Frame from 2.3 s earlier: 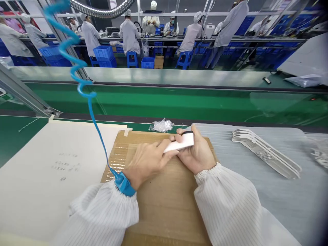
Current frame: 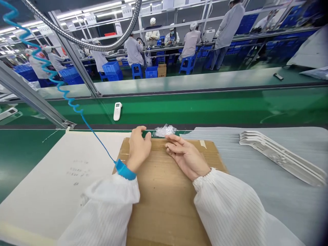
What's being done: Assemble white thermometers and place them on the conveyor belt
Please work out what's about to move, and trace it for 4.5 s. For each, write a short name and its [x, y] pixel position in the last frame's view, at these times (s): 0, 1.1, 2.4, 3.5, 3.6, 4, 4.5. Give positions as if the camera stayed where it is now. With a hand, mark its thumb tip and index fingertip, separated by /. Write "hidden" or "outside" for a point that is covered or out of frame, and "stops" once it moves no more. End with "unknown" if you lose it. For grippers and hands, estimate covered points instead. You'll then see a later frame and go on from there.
left hand: [148, 133]/[146, 129] [149, 138]/[150, 134] stops

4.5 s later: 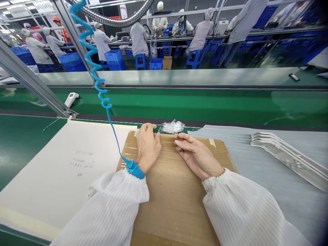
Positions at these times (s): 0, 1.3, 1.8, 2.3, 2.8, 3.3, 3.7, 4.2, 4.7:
right hand: [175, 140]/[179, 136] [175, 141]/[178, 136] [175, 141]/[178, 136] [175, 143]/[179, 137] [174, 141]/[178, 136] [174, 142]/[179, 136] [180, 132]/[176, 133] [176, 140]/[179, 134] [179, 143]/[184, 132]

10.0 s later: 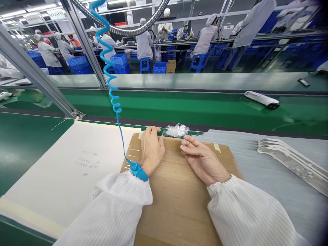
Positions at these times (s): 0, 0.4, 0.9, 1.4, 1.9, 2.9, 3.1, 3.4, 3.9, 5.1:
white thermometer body with circuit board: [261, 99] [261, 99] [261, 99] [261, 99] [261, 99] [261, 99] [196, 94] [179, 98] [159, 155] [156, 129]
left hand: [160, 137]/[161, 132] [159, 136]/[162, 132] [160, 137]/[162, 132] [160, 137]/[162, 132] [160, 136]/[162, 132] [159, 137]/[162, 132] [160, 137]/[162, 132] [161, 136]/[163, 131] [184, 145]/[190, 142] [171, 130]/[168, 128]
right hand: [181, 147]/[185, 138] [181, 147]/[185, 138] [182, 146]/[185, 138] [182, 146]/[185, 138] [181, 146]/[184, 138] [219, 109]/[220, 104] [213, 108]/[212, 105] [209, 103]/[207, 105] [211, 126]/[210, 127] [287, 154]/[293, 155]

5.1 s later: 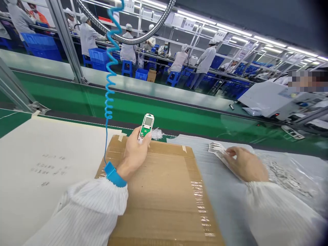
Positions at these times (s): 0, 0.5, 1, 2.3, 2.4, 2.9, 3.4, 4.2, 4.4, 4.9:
white thermometer body with circuit board: [146, 128] [150, 128] [148, 130] [182, 141] [183, 144] [176, 138] [175, 138] [169, 137] [134, 118] [119, 102]
white thermometer front cover: [221, 153] [219, 145] [161, 137] [174, 144] [177, 148] [169, 140] [170, 141] [166, 136] [134, 117] [120, 100]
left hand: [151, 133]/[148, 131] [154, 134]/[150, 127] [154, 137]/[152, 137] [170, 153]/[168, 141] [176, 162]/[169, 147] [169, 147]/[161, 133] [171, 151]/[168, 137] [154, 131]/[153, 138] [133, 123]/[130, 119] [123, 110]/[120, 105]
right hand: [222, 152]/[225, 153] [216, 149]/[219, 153] [162, 136]/[160, 128] [185, 128]/[171, 134] [185, 131]/[177, 139] [171, 131]/[165, 134] [171, 132]/[162, 136] [174, 132]/[166, 130] [165, 137]/[165, 133] [165, 137]/[165, 134]

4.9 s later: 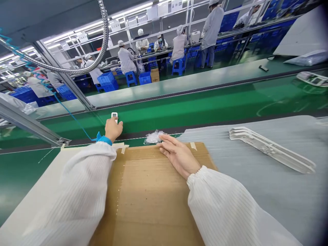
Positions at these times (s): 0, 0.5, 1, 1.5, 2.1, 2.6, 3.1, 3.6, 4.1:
white thermometer body with circuit board: [114, 118] [102, 124] stops
white thermometer front cover: [114, 117] [101, 123] stops
left hand: [123, 123]/[120, 119] [144, 146]/[145, 142] [141, 145]/[142, 142] stops
right hand: [162, 140]/[162, 136] [160, 146]/[161, 138] [159, 147]/[161, 139] [160, 150]/[162, 139] stops

